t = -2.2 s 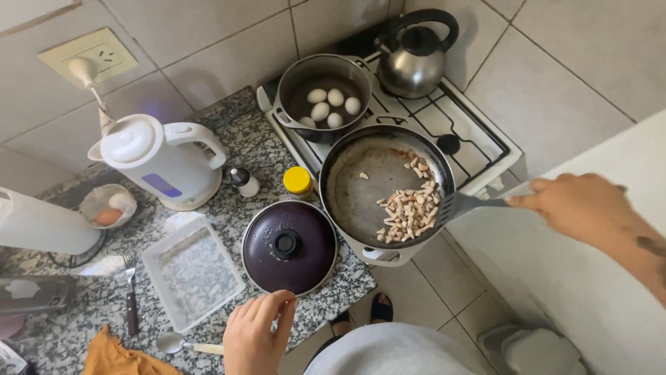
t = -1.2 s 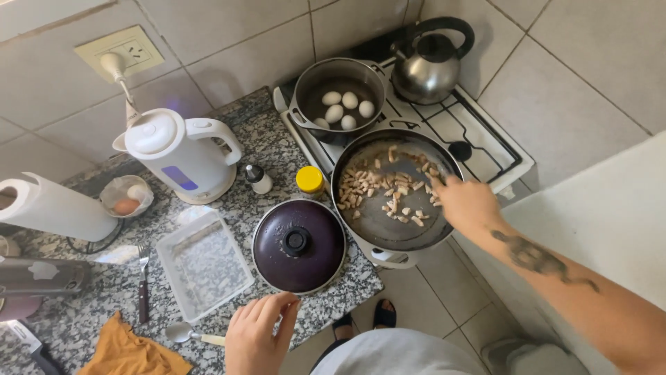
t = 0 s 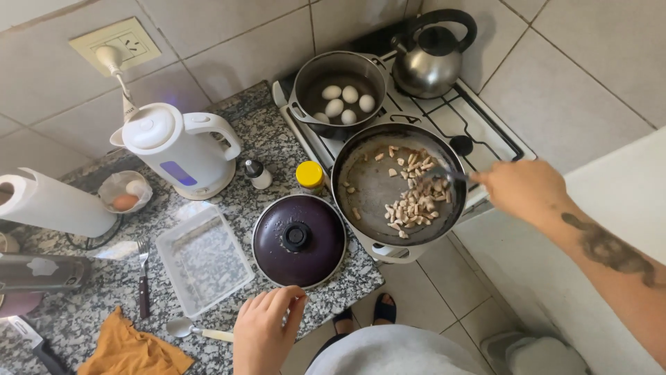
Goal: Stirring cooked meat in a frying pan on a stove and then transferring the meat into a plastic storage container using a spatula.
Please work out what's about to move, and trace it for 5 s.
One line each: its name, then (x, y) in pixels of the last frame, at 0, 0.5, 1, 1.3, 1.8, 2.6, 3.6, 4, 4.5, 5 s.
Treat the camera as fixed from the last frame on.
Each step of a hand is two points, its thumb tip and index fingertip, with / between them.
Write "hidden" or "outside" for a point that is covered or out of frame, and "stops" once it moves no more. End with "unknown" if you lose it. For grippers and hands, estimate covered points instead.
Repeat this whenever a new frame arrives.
dark slotted spatula: (466, 179) (467, 184) (473, 197) (518, 192) (498, 195) (409, 183) (476, 182) (490, 197) (500, 217) (420, 231)
chopped cooked meat: (416, 196) (421, 202) (420, 214) (415, 213) (380, 203) (381, 193) (395, 199) (399, 198) (400, 196) (393, 181)
left hand: (303, 299)/(300, 299) (316, 295)/(314, 296) (320, 296)/(318, 297) (315, 299)/(314, 299) (308, 305)/(305, 304) (302, 314)/(299, 314) (309, 301)/(307, 302) (310, 300)/(308, 299) (306, 304)/(302, 304) (304, 305)/(302, 306)
right hand: (497, 178)/(472, 181) (506, 200)/(482, 197) (509, 206)/(481, 202) (552, 185)/(518, 190) (535, 196)/(504, 192) (428, 190)/(408, 182) (509, 194)/(484, 183) (526, 209)/(500, 199) (543, 236)/(518, 231) (456, 250)/(428, 226)

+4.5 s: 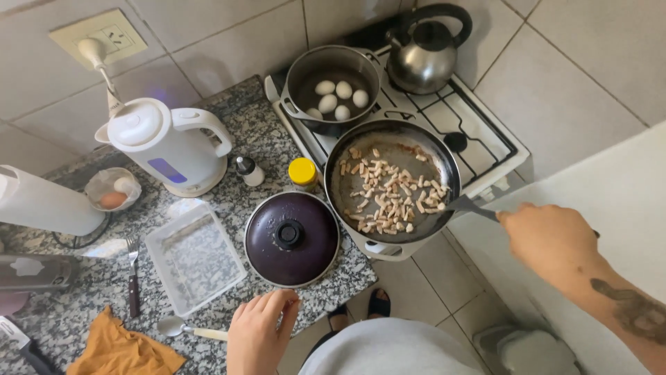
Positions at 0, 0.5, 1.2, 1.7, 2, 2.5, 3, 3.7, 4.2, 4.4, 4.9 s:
dark slotted spatula: (493, 216) (413, 230) (445, 158) (500, 211) (460, 187) (423, 175) (443, 156) (424, 145) (412, 149) (407, 178) (424, 133)
chopped cooked meat: (393, 194) (387, 179) (390, 184) (395, 185) (387, 188) (380, 176) (394, 176) (410, 188) (403, 196) (398, 203) (415, 207)
left hand: (298, 303)/(294, 304) (296, 304)/(294, 305) (289, 311)/(286, 310) (300, 300)/(298, 299) (303, 299)/(301, 299) (298, 302)/(296, 303) (295, 304)/(291, 306) (309, 297)/(307, 297) (308, 303)/(303, 304) (295, 307)/(291, 311) (358, 330)/(359, 334)
right hand: (535, 235)/(511, 230) (449, 249)/(421, 224) (479, 177)/(448, 159) (545, 223)/(512, 212) (496, 201)/(469, 189) (447, 187)/(425, 169) (471, 155)/(447, 157) (450, 162)/(431, 141) (434, 163)/(414, 148) (432, 197)/(414, 180) (462, 127)/(462, 143)

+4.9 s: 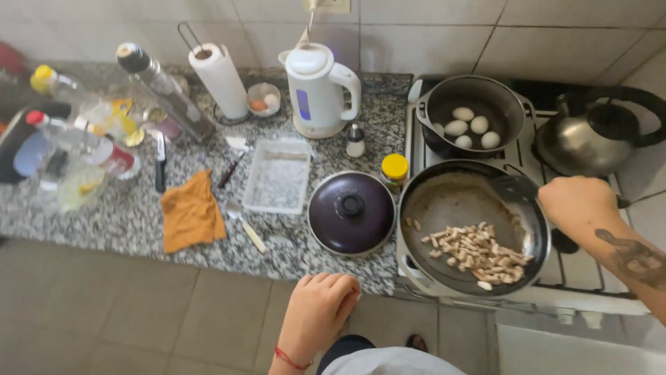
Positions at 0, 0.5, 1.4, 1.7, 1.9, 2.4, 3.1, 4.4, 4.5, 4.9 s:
dark slotted spatula: (533, 192) (556, 259) (500, 284) (488, 250) (550, 267) (554, 301) (469, 229) (495, 296) (496, 279) (587, 289)
chopped cooked meat: (477, 252) (467, 250) (464, 237) (459, 250) (456, 241) (450, 228) (451, 211) (466, 228) (464, 222) (462, 222)
left hand: (355, 291)/(354, 296) (423, 373)/outside (305, 289)/(304, 289) (296, 290)/(294, 291) (290, 293)/(289, 294) (299, 294)/(298, 293) (295, 297)/(295, 298) (309, 301)/(307, 303) (310, 300)/(308, 301) (339, 297)/(335, 297)
right hand: (580, 208)/(568, 224) (577, 259)/(560, 257) (509, 302)/(506, 282) (516, 285)/(495, 254) (572, 311)/(555, 268) (604, 332)/(566, 324) (481, 253)/(475, 239) (523, 328)/(510, 310) (523, 311)/(506, 283) (657, 329)/(593, 295)

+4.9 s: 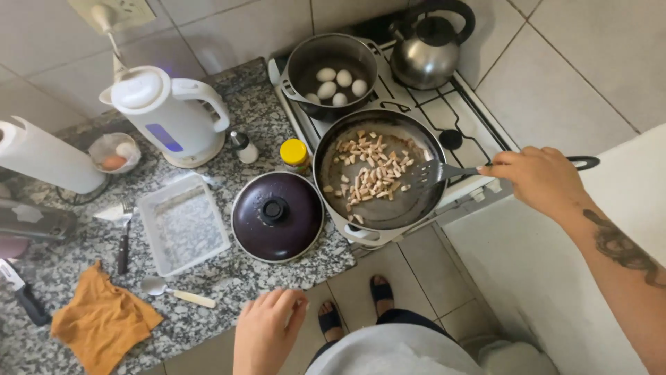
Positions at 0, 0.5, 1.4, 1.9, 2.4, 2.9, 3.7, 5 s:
dark slotted spatula: (479, 171) (479, 155) (530, 144) (476, 188) (406, 158) (425, 192) (412, 150) (478, 197)
left hand: (304, 303)/(301, 305) (400, 238)/(398, 241) (343, 201)/(337, 199) (236, 284)/(224, 281) (243, 343)/(231, 374) (248, 341)/(235, 371) (267, 328)/(262, 346) (274, 327)/(271, 338)
right hand: (530, 174)/(484, 173) (535, 148)/(490, 153) (581, 145)/(554, 138) (513, 194)/(483, 190) (415, 184)/(399, 161) (451, 211)/(428, 200) (417, 168)/(403, 151) (498, 229)/(485, 204)

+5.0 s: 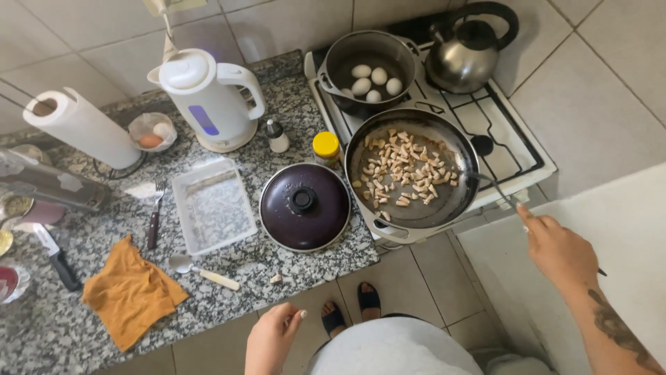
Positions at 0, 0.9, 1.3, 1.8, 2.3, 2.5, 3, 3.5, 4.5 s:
dark slotted spatula: (512, 202) (444, 170) (451, 171) stops
fork with dark brown handle: (155, 215) (155, 215) (155, 215) (155, 215) (155, 215) (155, 215) (157, 208) (264, 309) (267, 289)
single small piece of meat: (276, 279) (276, 279) (276, 279) (267, 282) (273, 275) (265, 278) (261, 278) (261, 278) hidden
left hand: (302, 313)/(297, 323) (221, 286)/(221, 297) (263, 286)/(263, 280) (260, 305)/(256, 292) (257, 291)/(272, 281) (264, 284)/(258, 279) (146, 236)/(151, 235) (253, 350)/(249, 339) (260, 286)/(256, 279)
right hand: (534, 235)/(522, 209) (419, 200)/(407, 186) (355, 263)/(340, 252) (359, 267)/(343, 258) (359, 276)/(344, 266) (362, 276)/(345, 266) (315, 299)/(301, 284) (261, 319)/(259, 323) (288, 307)/(276, 291)

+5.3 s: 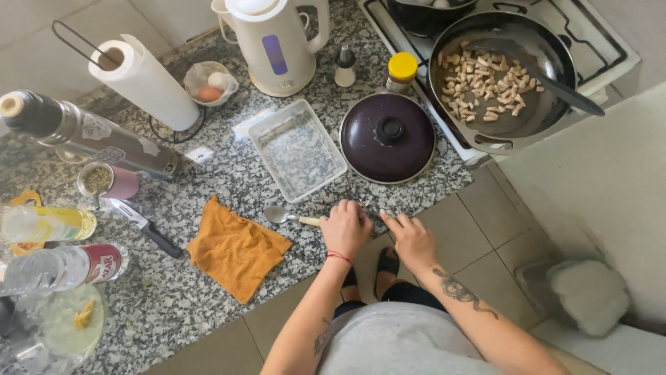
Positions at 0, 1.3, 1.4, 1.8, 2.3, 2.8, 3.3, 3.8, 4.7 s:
fork with dark brown handle: (381, 217) (422, 192) (416, 193) (387, 191) stops
left hand: (362, 219)/(357, 215) (371, 208)/(360, 182) (368, 206)/(362, 180) (381, 215)/(374, 182) (558, 288)/(573, 268) (641, 259)/(647, 253) outside outside outside
right hand: (401, 234)/(385, 217) (446, 195)/(428, 187) (439, 198)/(422, 190) (397, 198)/(391, 186) (565, 281)/(532, 273) outside outside outside outside

